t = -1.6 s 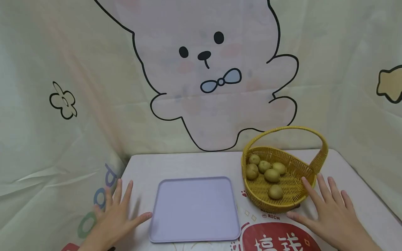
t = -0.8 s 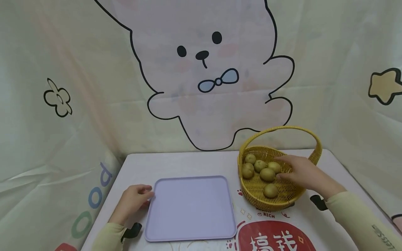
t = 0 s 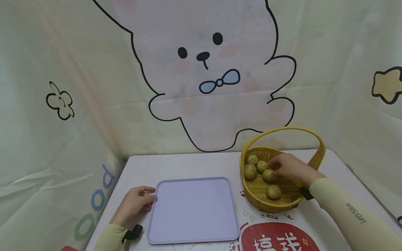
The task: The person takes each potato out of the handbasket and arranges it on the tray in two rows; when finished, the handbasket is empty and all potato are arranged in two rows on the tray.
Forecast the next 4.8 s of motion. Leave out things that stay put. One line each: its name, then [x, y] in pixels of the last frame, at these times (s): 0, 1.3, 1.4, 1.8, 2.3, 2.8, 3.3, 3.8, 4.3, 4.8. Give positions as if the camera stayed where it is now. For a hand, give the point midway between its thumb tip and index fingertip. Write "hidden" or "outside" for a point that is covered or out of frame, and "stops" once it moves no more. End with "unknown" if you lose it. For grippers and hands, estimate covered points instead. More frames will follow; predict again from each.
small yellow potato: [270, 175] [270, 176] [270, 173] [259, 176] [217, 183] [177, 187] [172, 191] [173, 193] stops
right hand: [273, 172] [273, 177] [273, 175] [264, 177] [220, 184] [179, 189] [173, 192] [175, 192] [176, 194] [220, 196]

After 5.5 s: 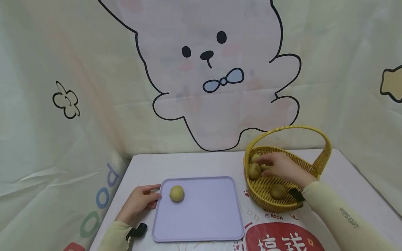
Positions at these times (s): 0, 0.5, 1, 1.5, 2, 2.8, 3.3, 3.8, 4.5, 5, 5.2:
oval brownish potato: [254, 171] [254, 172] [257, 176] [256, 176] [256, 176] [263, 171] [257, 180] [221, 188] [198, 193] stops
right hand: [261, 169] [257, 171] [260, 176] [258, 177] [259, 176] [266, 173] [261, 181] [223, 189] [200, 195] stops

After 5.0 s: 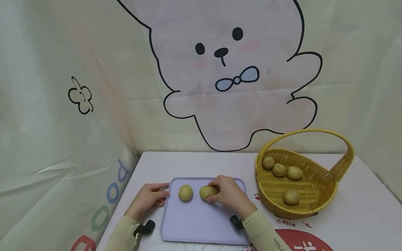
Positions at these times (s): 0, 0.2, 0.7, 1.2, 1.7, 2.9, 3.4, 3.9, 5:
right hand: [210, 195] [210, 195] [209, 195] [211, 194] [241, 199] [299, 170] [299, 172] [299, 174] [295, 173]

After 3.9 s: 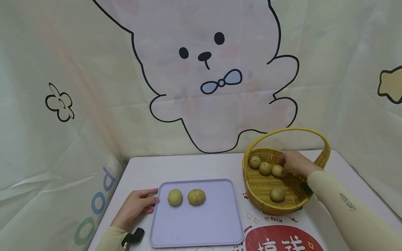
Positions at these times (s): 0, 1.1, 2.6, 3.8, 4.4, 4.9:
smooth yellow potato: [279, 170] [277, 168] [217, 193] stops
right hand: [284, 171] [280, 170] [220, 194] [220, 195] [220, 194] [232, 194]

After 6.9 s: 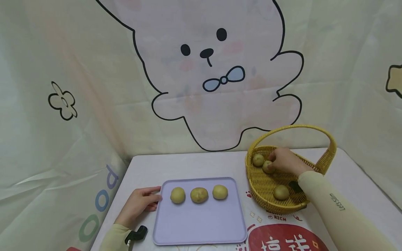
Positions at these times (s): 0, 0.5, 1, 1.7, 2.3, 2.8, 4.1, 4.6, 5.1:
small spotted potato: [269, 167] [270, 165] [259, 181] [212, 200] [182, 217] [179, 219] [176, 223] stops
right hand: [271, 168] [271, 166] [261, 181] [212, 202] [181, 220] [177, 221] [177, 223] [230, 199] [265, 175]

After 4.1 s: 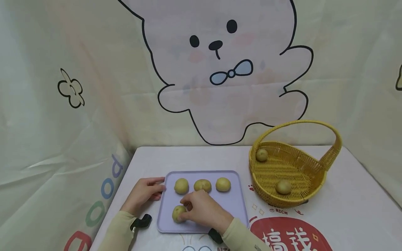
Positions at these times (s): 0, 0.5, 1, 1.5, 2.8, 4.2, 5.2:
small round potato: [261, 155] [261, 155] [261, 155] [261, 155] [262, 155] [263, 176] [204, 209]
right hand: [182, 214] [235, 192] [270, 170] [271, 156] [265, 153] [268, 177] [205, 209]

